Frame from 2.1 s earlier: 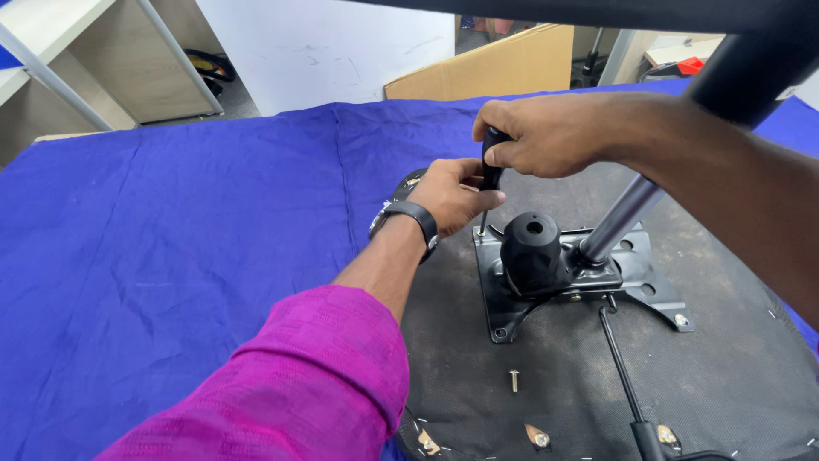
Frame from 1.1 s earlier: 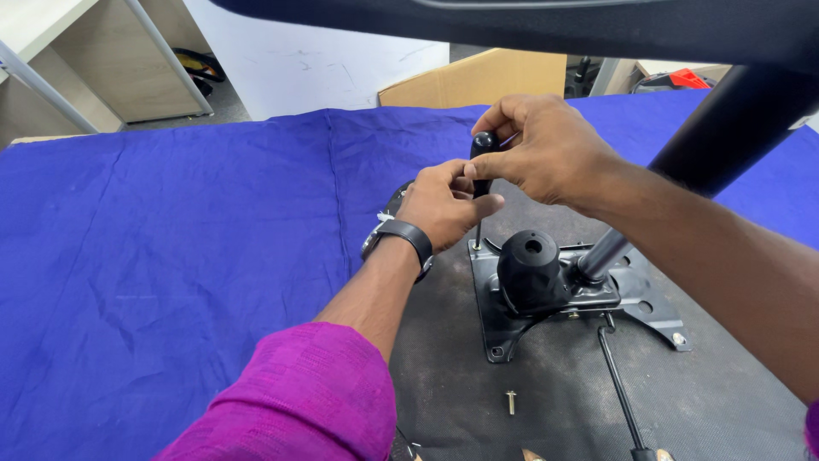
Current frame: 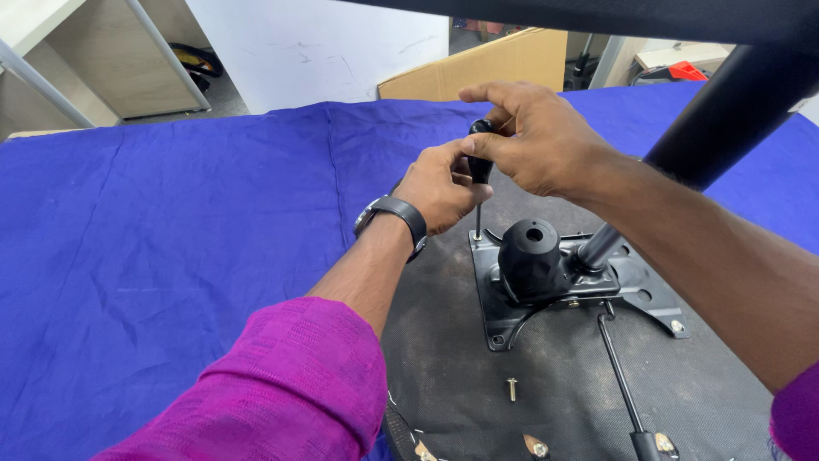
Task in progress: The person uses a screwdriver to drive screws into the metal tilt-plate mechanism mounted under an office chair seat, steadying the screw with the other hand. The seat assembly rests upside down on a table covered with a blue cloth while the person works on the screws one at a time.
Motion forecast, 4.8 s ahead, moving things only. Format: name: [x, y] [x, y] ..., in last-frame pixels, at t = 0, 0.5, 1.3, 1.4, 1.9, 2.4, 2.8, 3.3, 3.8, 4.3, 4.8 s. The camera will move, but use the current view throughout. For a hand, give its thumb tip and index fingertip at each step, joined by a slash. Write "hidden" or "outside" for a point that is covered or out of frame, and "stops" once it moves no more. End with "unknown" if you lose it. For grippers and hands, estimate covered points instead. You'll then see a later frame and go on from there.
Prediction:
black-handled screwdriver: [480, 175] [474, 170] [474, 148] [472, 150] [482, 154] [474, 156] [480, 177] [486, 173] [496, 167] stops
left hand: [489, 191]/[481, 166] [494, 189]/[475, 165] [481, 190]/[473, 171] [476, 191]/[474, 172] [477, 187]/[475, 177] [490, 205]/[490, 194] [487, 203]/[499, 180] [502, 194]/[490, 171] [495, 190]/[500, 166] [504, 194]/[492, 166] [505, 192]/[491, 173]
right hand: [472, 147]/[468, 103] [477, 143]/[468, 120] [445, 154]/[484, 130] [444, 162]/[483, 143] [454, 164]/[494, 158] [467, 159]/[483, 128] [482, 142]/[480, 129] [482, 147]/[489, 119] [495, 132]/[492, 106] [499, 133]/[500, 104] [496, 132]/[484, 121]

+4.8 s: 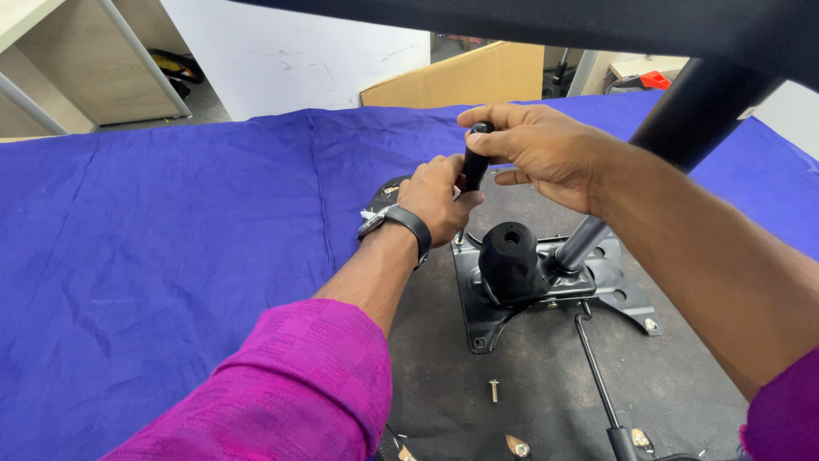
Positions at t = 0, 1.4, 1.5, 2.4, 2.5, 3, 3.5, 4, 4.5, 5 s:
black-handled screwdriver: [472, 177] [481, 181] [475, 181] [478, 183] [476, 183] [479, 188] [486, 189] [478, 184] [482, 187] [488, 199]
left hand: [482, 197]/[468, 179] [491, 208]/[458, 192] [485, 207]/[466, 188] [457, 244]/[467, 229] [453, 249]/[462, 234] [468, 244]/[459, 238] [461, 243]/[457, 228] stops
right hand: [470, 140]/[459, 129] [465, 147]/[469, 120] [470, 152]/[477, 108] [479, 139]/[481, 118] [482, 140]/[480, 113] [471, 145]/[525, 164] [490, 150]/[529, 165] [489, 166]/[483, 136] [505, 168]/[483, 148] [477, 166]/[538, 196]

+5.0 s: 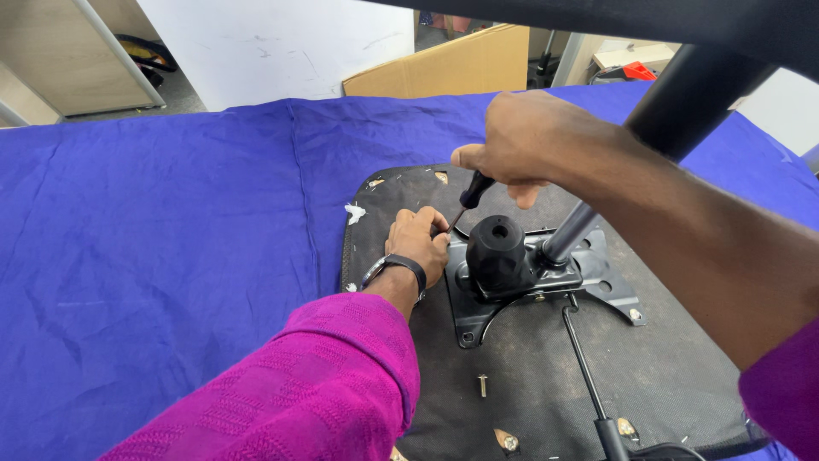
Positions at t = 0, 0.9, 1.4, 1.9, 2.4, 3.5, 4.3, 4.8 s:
black-handled screwdriver: [473, 193] [469, 190] [457, 190] [463, 194] [463, 190] [451, 190] [462, 196] [465, 194]
right hand: [461, 159]/[523, 189] [464, 145]/[508, 171] [457, 178]/[503, 184] [448, 159]/[501, 192] [485, 181]/[484, 146] [478, 192]/[452, 166] [457, 162]/[490, 199] [487, 187]/[463, 163]

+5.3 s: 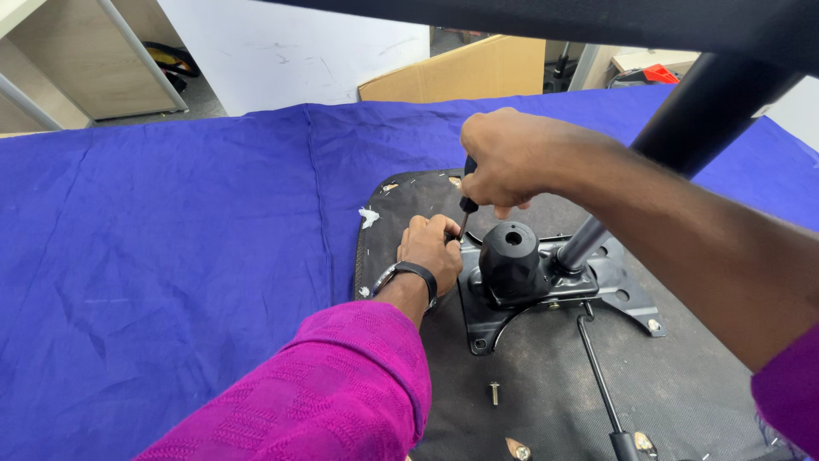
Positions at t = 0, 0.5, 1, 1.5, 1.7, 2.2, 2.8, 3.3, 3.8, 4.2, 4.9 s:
black-handled screwdriver: [468, 201] [480, 200] [480, 202] [474, 195] [483, 194] [492, 207] [482, 202] [474, 209] [483, 200] [480, 208] [470, 204]
right hand: [479, 187]/[505, 189] [491, 178]/[505, 195] [482, 192]/[494, 167] [478, 180]/[518, 188] [495, 173]/[526, 189] [498, 182]/[550, 204] [495, 198]/[510, 177] [491, 197]/[519, 200] [481, 181]/[505, 193] [475, 208]/[494, 173] [481, 195]/[498, 191]

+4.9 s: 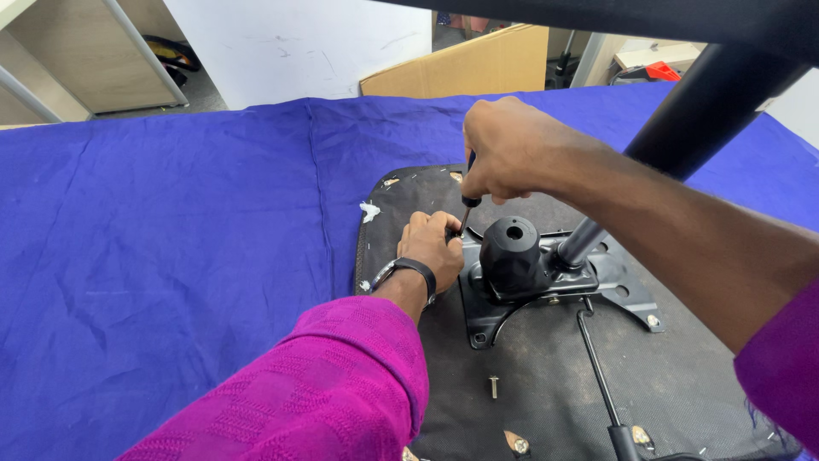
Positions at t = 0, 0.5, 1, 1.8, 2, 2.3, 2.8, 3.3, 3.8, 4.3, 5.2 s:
black-handled screwdriver: [471, 199] [478, 204] [475, 194] [475, 196] [477, 192] [481, 192] [477, 190] [490, 193] [487, 204] [466, 200] [462, 215]
right hand: [482, 190]/[499, 186] [484, 185]/[509, 201] [482, 193]/[504, 165] [486, 180]/[506, 193] [484, 174]/[503, 187] [493, 162]/[522, 159] [491, 186]/[508, 159] [505, 179]/[543, 185] [486, 182]/[542, 201] [489, 195]/[492, 169] [459, 172]/[477, 193]

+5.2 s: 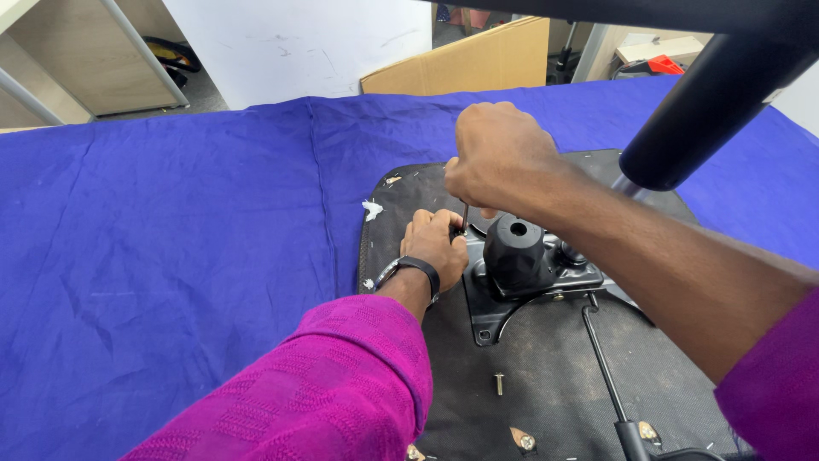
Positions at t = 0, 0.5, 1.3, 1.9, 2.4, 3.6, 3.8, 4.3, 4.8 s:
black-handled screwdriver: [466, 211] [482, 196] [467, 191] [463, 201] [483, 183] stops
right hand: [463, 168]/[481, 189] [465, 166]/[523, 190] [477, 175]/[498, 177] [451, 156]/[480, 167] [476, 141]/[518, 177] [460, 127]/[521, 177] [455, 141]/[501, 173] [469, 172]/[460, 158] [463, 141]/[484, 139]

